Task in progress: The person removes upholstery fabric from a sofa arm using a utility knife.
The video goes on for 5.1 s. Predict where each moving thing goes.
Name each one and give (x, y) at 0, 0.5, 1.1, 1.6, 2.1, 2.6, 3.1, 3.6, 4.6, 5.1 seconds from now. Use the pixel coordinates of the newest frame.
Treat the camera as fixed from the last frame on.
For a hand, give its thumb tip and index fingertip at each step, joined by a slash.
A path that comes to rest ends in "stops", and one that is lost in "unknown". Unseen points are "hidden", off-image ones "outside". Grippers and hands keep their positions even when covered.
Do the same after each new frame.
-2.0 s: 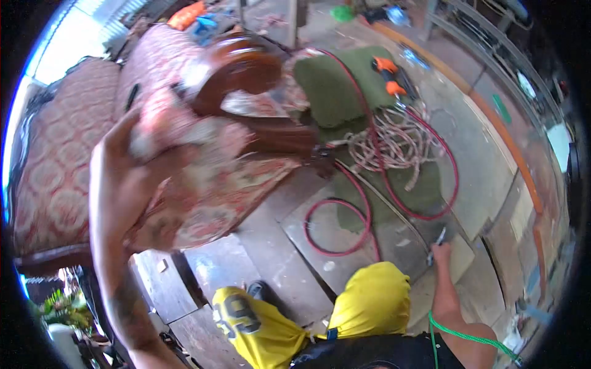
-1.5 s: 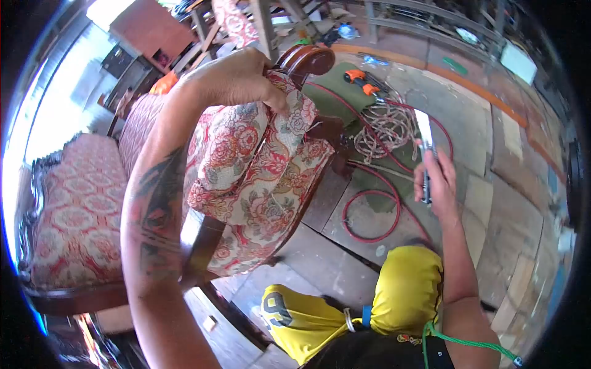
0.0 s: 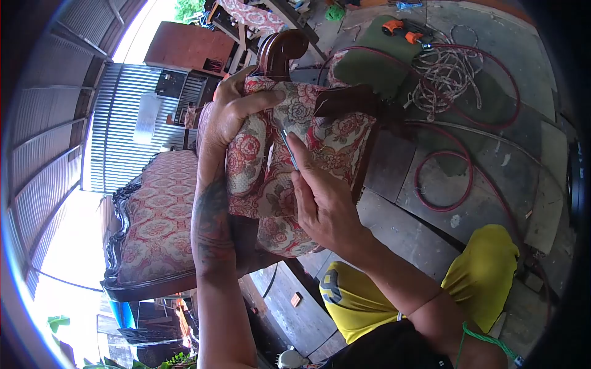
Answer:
silver and black utility knife: (292, 155) (285, 150) (276, 135) (271, 137) (273, 150) (294, 179) (345, 167) (293, 147) (285, 142) (283, 138)
floral upholstery fabric piece: (270, 138) (270, 143) (266, 147) (265, 151) (265, 152) (269, 154) (270, 160) (268, 154) stops
left hand: (277, 97)/(277, 80) (277, 96)/(277, 77) (276, 107)/(276, 88) (273, 105)/(277, 90) (279, 104)/(279, 90) (283, 98)/(276, 63) (282, 102)/(293, 94) (289, 106)/(298, 98) stops
right hand: (294, 180)/(295, 132) (292, 179)/(289, 136) (287, 185)/(286, 132) (275, 188)/(281, 141) (270, 196)/(283, 149) (290, 200)/(306, 155) (335, 173)/(361, 132) (299, 179)/(302, 139) (293, 178)/(292, 134) (290, 177)/(290, 130)

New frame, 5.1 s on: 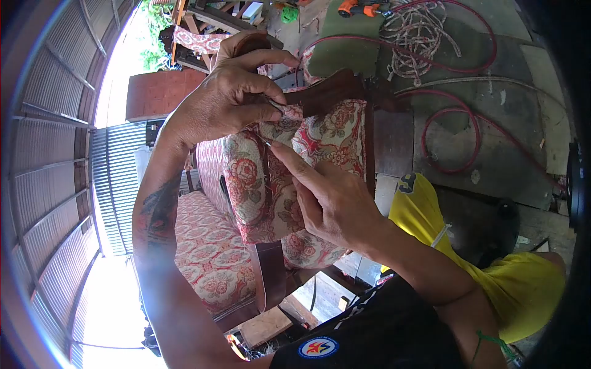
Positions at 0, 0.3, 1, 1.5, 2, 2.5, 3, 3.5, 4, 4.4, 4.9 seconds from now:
silver and black utility knife: (276, 151) (275, 149) (268, 145) (268, 161) (350, 157) (351, 146) (290, 154) (285, 150) (267, 143) (269, 151) (296, 146)
floral upholstery fabric piece: (262, 175) (262, 175) (260, 178) (257, 180) (270, 187) (272, 173) (271, 173) (268, 173) (264, 173) (264, 174) (270, 172)
left hand: (271, 116)/(278, 102) (272, 117)/(282, 102) (273, 113)/(280, 103) (273, 107)/(276, 98) (258, 103)/(266, 68) (252, 124)/(252, 113) (256, 121)/(262, 106) (256, 123)/(265, 106) (257, 117)/(265, 105) (259, 110)/(262, 102) (258, 115)/(268, 95)
right hand: (297, 189)/(280, 141) (299, 186)/(280, 140) (295, 202)/(280, 144) (289, 209)/(279, 156) (339, 181)/(351, 131) (344, 163)/(343, 159) (301, 173)/(284, 129) (301, 172)/(281, 129) (299, 195)/(280, 137) (299, 200)/(284, 145) (316, 165)/(291, 127)

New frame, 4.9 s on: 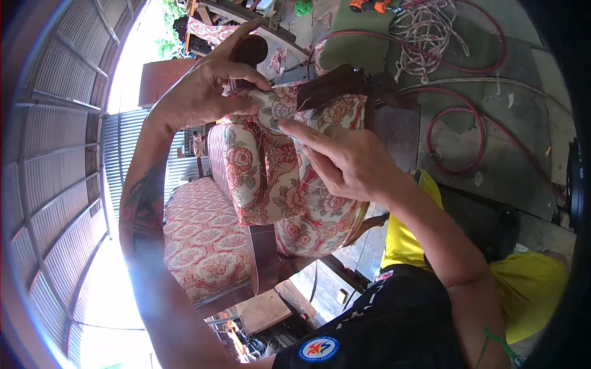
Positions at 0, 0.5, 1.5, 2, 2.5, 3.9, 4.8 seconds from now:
silver and black utility knife: (288, 136) (283, 129) (266, 129) (295, 141) (292, 131) (269, 122) (267, 126)
floral upholstery fabric piece: (263, 159) (262, 158) (261, 157) (263, 160) (256, 161) (248, 162) (247, 160)
left hand: (256, 107)/(266, 89) (257, 103)/(268, 87) (258, 101)/(272, 80) (260, 99)/(277, 73) (247, 106)/(245, 39) (247, 101)/(243, 33) (246, 98)/(245, 34)
right hand: (307, 154)/(284, 118) (297, 139)/(267, 109) (304, 157)/(270, 121) (316, 169)/(291, 125) (306, 143)/(273, 116) (297, 133)/(257, 117) (312, 145)/(264, 120)

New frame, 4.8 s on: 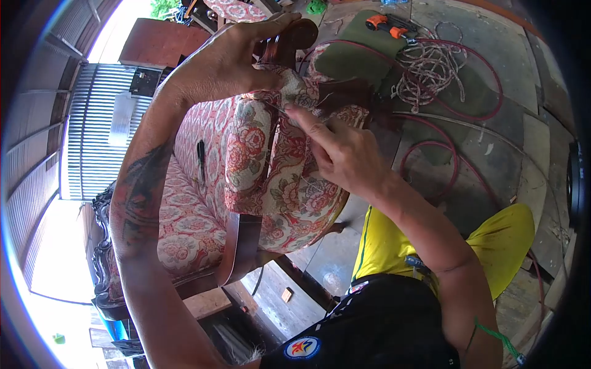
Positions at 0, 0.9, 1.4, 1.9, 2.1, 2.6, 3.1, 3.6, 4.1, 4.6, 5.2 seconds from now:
silver and black utility knife: (285, 114) (338, 104) (360, 119) (302, 209) (297, 203) (284, 182) (279, 183) (325, 191) (331, 139) (311, 123) (310, 115)
floral upholstery fabric piece: (265, 145) (272, 149) (276, 145) (265, 162) (263, 160) (262, 158) (257, 158) (274, 142) (264, 139) (260, 140) (259, 141)
left hand: (275, 80)/(300, 16) (273, 79)/(275, 26) (280, 97)/(281, 41) (294, 115)/(295, 109) (286, 118)/(289, 112) (285, 121)/(290, 118) (283, 122)/(290, 116) (295, 65)/(310, 48) (265, 83)/(256, 71) (266, 81)/(262, 76) (265, 82)/(264, 73)
right hand: (320, 145)/(290, 108) (304, 124)/(319, 111) (337, 136)/(340, 133) (300, 228)/(302, 214) (291, 222)/(299, 209) (277, 195)/(286, 202) (271, 204)/(285, 209) (323, 207)/(320, 191) (335, 151)/(329, 117) (312, 132)/(298, 102) (311, 126)/(297, 98)

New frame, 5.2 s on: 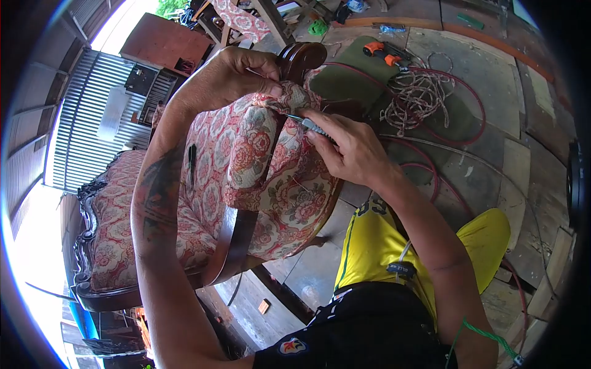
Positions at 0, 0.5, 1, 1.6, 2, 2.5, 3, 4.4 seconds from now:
silver and black utility knife: (313, 126) (312, 126) (306, 128) (309, 135) (335, 152) (284, 109) (275, 113) (287, 117)
floral upholstery fabric piece: (265, 144) (265, 144) (264, 145) (265, 141) (260, 143) (252, 150) stops
left hand: (278, 93)/(277, 85) (279, 93)/(279, 84) (279, 91)/(279, 84) (280, 88)/(277, 83) (269, 93)/(275, 83) (266, 91)/(275, 82) (266, 82)/(279, 77) (267, 84)/(272, 86)
right hand: (313, 136)/(305, 110) (312, 137)/(304, 111) (312, 139)/(308, 117) (312, 142)/(311, 124) (332, 161)/(330, 136) (294, 122)/(278, 91) (286, 125)/(274, 97) (299, 133)/(274, 95)

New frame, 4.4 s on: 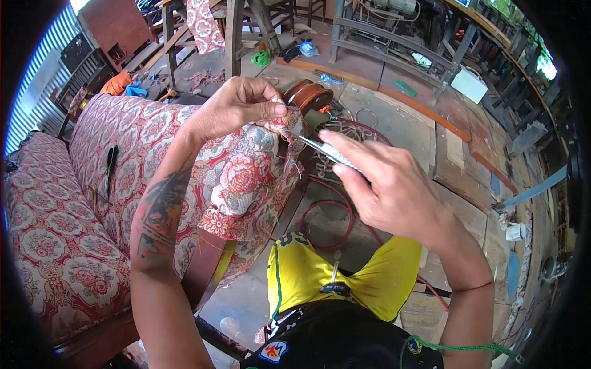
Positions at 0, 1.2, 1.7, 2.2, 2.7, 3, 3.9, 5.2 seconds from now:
silver and black utility knife: (334, 154) (287, 139) (332, 162) (309, 160) (307, 179) (309, 190) (302, 161) (299, 164)
floral upholstery fabric piece: (251, 172) (251, 172) (250, 171) (253, 173) (266, 166) (280, 167) (273, 167) (272, 165)
left hand: (283, 110)/(281, 112) (285, 111)/(282, 112) (285, 107)/(283, 112) (287, 110)/(289, 112) (290, 129)/(302, 100) (294, 128)/(306, 109) (287, 123)/(300, 109) (291, 123)/(301, 111)
right hand: (341, 170)/(329, 131) (332, 171)/(297, 129) (343, 182)/(326, 137) (311, 173)/(306, 138) (301, 182)/(307, 160) (302, 193)/(307, 172) (298, 170)/(305, 140) (296, 170)/(300, 144)

